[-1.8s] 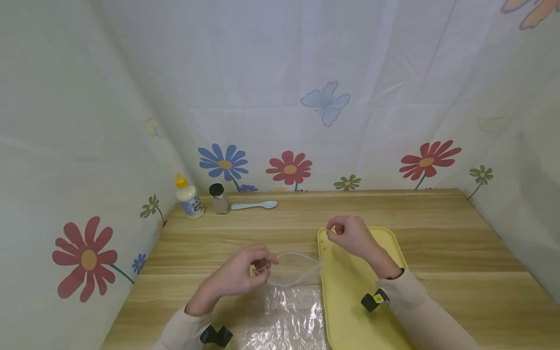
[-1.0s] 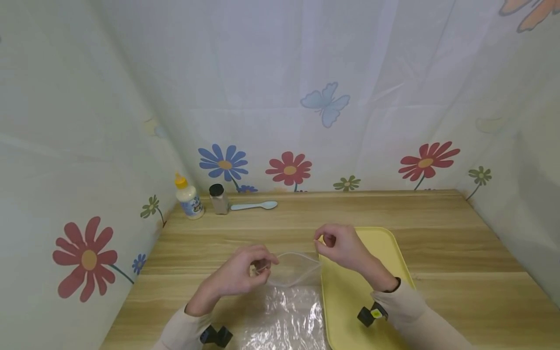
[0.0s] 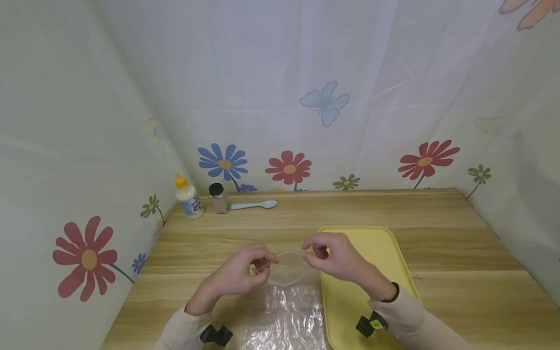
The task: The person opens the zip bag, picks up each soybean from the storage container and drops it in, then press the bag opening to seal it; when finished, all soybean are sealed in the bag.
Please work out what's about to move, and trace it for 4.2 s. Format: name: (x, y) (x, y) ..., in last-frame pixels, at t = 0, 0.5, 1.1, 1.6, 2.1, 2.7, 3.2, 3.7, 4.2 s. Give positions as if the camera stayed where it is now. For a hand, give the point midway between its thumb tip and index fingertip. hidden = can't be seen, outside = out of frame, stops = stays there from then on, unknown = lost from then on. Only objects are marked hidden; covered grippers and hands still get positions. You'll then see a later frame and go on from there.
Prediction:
right hand: (298, 253) (302, 249) (310, 238) (315, 235) (315, 236) (316, 241) (317, 243) stops

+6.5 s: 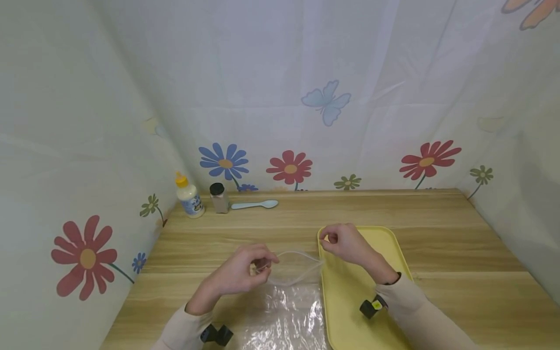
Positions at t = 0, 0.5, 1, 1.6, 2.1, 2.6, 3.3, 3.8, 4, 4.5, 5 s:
soybean: (320, 240) (317, 239) (310, 244) (300, 249) (295, 252) hidden hidden hidden hidden hidden hidden
right hand: (315, 240) (311, 240) (305, 244) (296, 250) (291, 253) (295, 249) (303, 237) (308, 233) (310, 233) (313, 234) (314, 237)

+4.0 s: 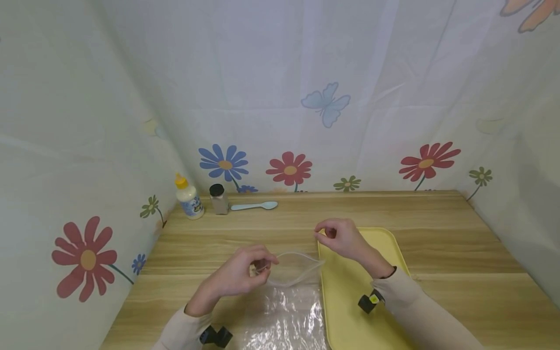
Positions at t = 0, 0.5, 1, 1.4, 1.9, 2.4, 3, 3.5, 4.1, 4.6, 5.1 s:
right hand: (309, 234) (312, 235) (314, 238) (315, 240) (317, 242) (318, 242) (317, 239) (314, 238) (313, 237) (311, 239) (309, 242)

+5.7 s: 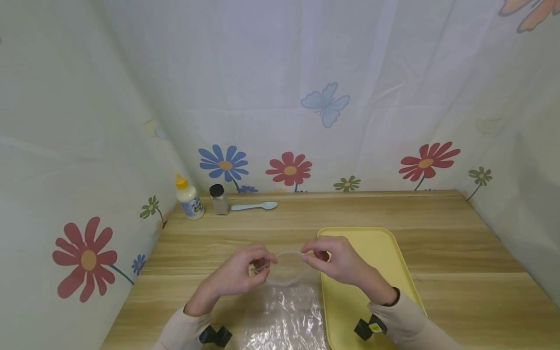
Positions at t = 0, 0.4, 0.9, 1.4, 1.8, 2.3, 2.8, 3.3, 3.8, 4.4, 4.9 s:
clear plastic zip bag: (285, 306) (285, 305) (285, 302) (288, 296) (288, 296) (288, 291) (289, 280) (290, 271) (290, 260) stops
left hand: (267, 265) (268, 265) (268, 263) (271, 259) (272, 258) (269, 252) (266, 243) (262, 231) (264, 216) (292, 212) (312, 218)
right hand: (298, 255) (301, 252) (302, 249) (307, 252) (313, 253) (317, 246) (322, 236) (324, 227) (324, 220) stops

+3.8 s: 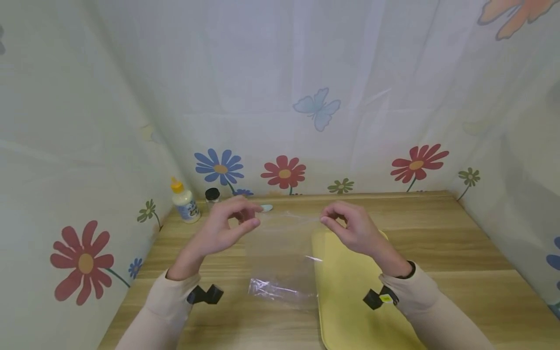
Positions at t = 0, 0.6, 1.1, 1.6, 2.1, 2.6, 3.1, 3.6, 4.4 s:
clear plastic zip bag: (283, 260) (282, 259) (283, 260) (283, 261) (279, 259) (278, 251) (276, 262) (275, 277) (278, 268)
left hand: (257, 217) (284, 212) (304, 218) (303, 219) (283, 217) (249, 215) (230, 227) (226, 240) (237, 234)
right hand: (316, 220) (314, 218) (312, 218) (313, 220) (317, 218) (319, 217) (319, 225) (317, 236) (310, 229)

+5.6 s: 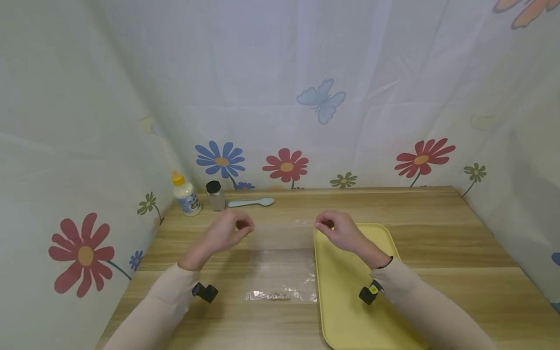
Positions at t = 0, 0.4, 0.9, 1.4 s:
left hand: (249, 227) (252, 219) stops

